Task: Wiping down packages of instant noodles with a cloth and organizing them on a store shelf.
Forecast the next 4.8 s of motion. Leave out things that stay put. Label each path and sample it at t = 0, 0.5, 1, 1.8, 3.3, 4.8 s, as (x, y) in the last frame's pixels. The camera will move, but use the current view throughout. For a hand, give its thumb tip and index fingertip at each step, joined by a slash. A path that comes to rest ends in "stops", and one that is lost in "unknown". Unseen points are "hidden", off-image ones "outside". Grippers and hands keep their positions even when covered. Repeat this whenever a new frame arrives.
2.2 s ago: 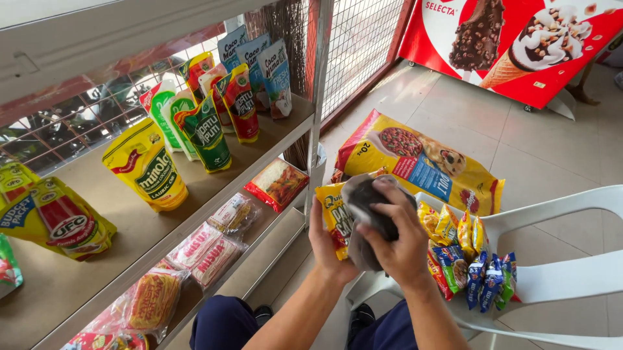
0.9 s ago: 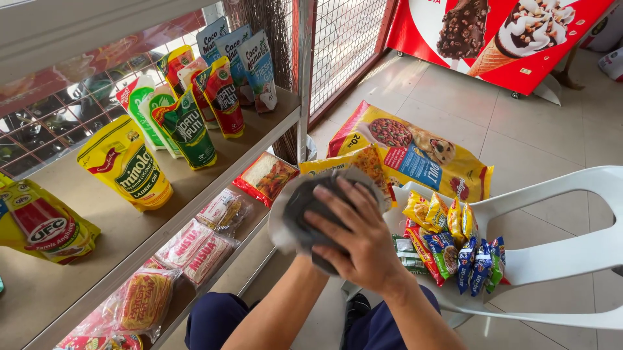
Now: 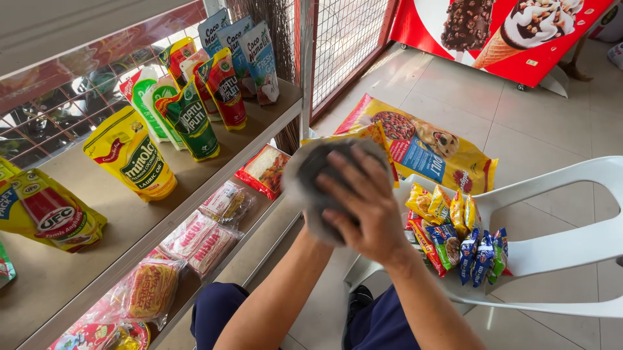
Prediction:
yellow Quickchow pancit canton noodle packet: (354, 148) (347, 150) (347, 153) (332, 184) (360, 191) (382, 172)
gray wiping cloth: (331, 187) (329, 198) (321, 203) (361, 177) (396, 184) (354, 216)
left hand: (300, 161)/(343, 145) (292, 167)/(333, 148) (297, 172)/(333, 151) (303, 165)/(344, 148) (331, 172)/(372, 158) (341, 194)/(368, 183)
right hand: (333, 202)/(332, 171) (328, 219)/(325, 187) (321, 228)/(316, 195) (354, 194)/(356, 166) (387, 194)/(392, 168) (357, 233)/(358, 203)

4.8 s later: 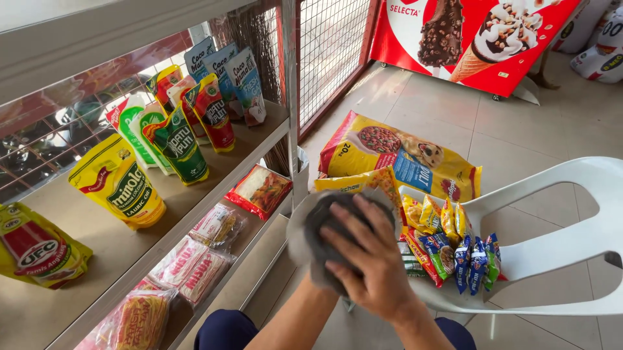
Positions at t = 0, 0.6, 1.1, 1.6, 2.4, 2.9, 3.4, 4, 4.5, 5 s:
yellow Quickchow pancit canton noodle packet: (362, 188) (346, 187) (340, 186) (325, 205) (347, 193) (339, 194) (320, 208) (338, 226) (333, 228) (365, 206)
gray wiping cloth: (335, 233) (355, 229) (346, 231) (350, 225) (325, 238) (336, 238) (347, 220) (365, 211) (356, 210) (333, 230)
left hand: (324, 212)/(350, 199) (308, 195)/(343, 183) (302, 192)/(343, 186) (299, 201)/(333, 189) (313, 211)/(335, 200) (305, 210)/(334, 197) (300, 197)/(336, 190) (315, 208)/(350, 200) (315, 211)/(346, 199) (317, 226)/(342, 211)
right hand: (339, 251)/(338, 219) (349, 251)/(347, 222) (341, 256)/(337, 227) (339, 247)/(340, 217) (325, 258)/(325, 224) (332, 261)/(331, 228) (341, 240)/(343, 213) (360, 222)/(368, 195) (355, 217)/(361, 189) (339, 240)/(342, 209)

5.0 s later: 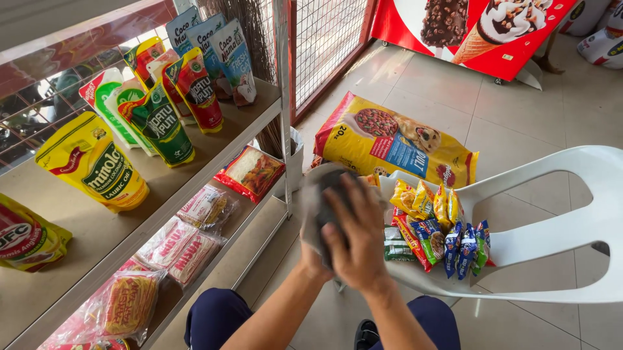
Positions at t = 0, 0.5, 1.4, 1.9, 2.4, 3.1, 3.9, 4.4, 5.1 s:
yellow Quickchow pancit canton noodle packet: (364, 185) (348, 176) (365, 202) (374, 216) (347, 206) (343, 209) (330, 183) (326, 197) (351, 164)
gray wiping cloth: (328, 210) (330, 217) (342, 210) (393, 195) (377, 223) (377, 203) (338, 216) (355, 196) (327, 214)
left hand: (312, 204)/(340, 189) (308, 183)/(343, 175) (339, 211)/(357, 207) (376, 220)/(352, 177) (334, 205)/(339, 206) (335, 218)/(346, 196) (287, 187)/(343, 185) (298, 191)/(337, 181) (310, 187)/(340, 180)
right hand: (334, 220)/(340, 188) (335, 227)/(336, 196) (355, 217)/(355, 183) (403, 204)/(375, 186) (394, 204)/(368, 190) (387, 211)/(395, 185) (335, 232)/(334, 203) (347, 209)/(352, 182) (332, 228)/(337, 192)

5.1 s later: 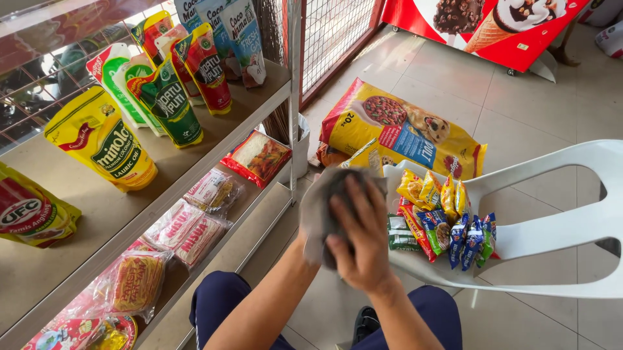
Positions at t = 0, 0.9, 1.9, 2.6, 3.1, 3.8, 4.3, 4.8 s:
yellow Quickchow pancit canton noodle packet: (358, 161) hidden (348, 162) (330, 202) (334, 212) (359, 171) (344, 169) (335, 179)
gray wiping cloth: (336, 212) (338, 200) (323, 216) (359, 185) (365, 187) (330, 218) (335, 210) (344, 196)
left hand: (316, 184)/(347, 177) (311, 186)/(344, 177) (321, 190)/(345, 178) (309, 181)/(346, 169) (319, 187)/(354, 180) (314, 194)/(342, 185) (313, 183)/(340, 176) (329, 192)/(359, 185)
right hand: (341, 226)/(347, 190) (346, 210)/(351, 178) (331, 224)/(329, 193) (357, 194)/(360, 166) (365, 198)/(369, 170) (329, 225)/(330, 196) (334, 221)/(340, 191) (343, 202)/(347, 173)

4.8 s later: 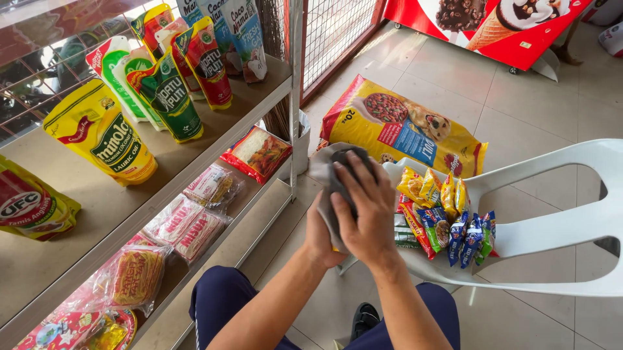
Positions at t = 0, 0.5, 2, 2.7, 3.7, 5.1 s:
yellow Quickchow pancit canton noodle packet: (333, 171) (323, 181) (309, 203) (357, 198) (347, 189) (334, 169)
gray wiping cloth: (341, 189) (332, 242) (338, 189) (364, 230) (395, 203) (342, 253)
left hand: (326, 185)/(357, 178) (285, 165)/(324, 155) (291, 181)/(327, 167) (341, 189)/(344, 165) (336, 205)/(336, 190) (322, 169)/(331, 162)
right hand: (340, 194)/(344, 165) (338, 250)/(334, 228) (328, 200)/(330, 169) (375, 202)/(358, 189) (369, 205)/(390, 172) (340, 256)/(337, 239)

